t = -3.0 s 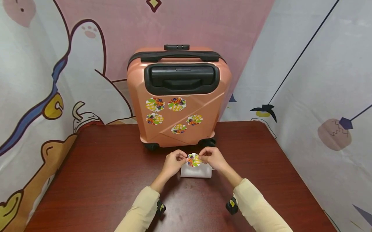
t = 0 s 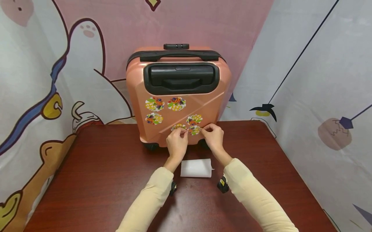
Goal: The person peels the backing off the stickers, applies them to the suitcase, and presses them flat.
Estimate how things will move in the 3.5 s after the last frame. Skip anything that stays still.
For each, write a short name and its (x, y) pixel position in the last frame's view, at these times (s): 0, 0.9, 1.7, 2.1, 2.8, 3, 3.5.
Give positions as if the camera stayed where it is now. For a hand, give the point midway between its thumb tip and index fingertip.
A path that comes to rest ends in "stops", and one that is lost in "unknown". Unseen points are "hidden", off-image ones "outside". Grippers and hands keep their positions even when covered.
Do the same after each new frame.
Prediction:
right hand: (206, 130) (199, 129) (197, 129) (197, 135) (200, 131) (200, 135) (203, 129)

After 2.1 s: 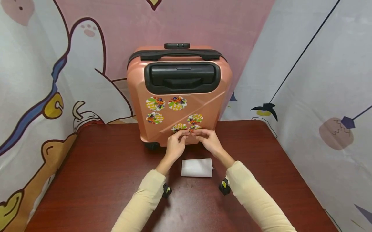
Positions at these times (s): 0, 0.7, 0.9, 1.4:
right hand: (198, 134) (201, 131) (201, 135) (204, 129)

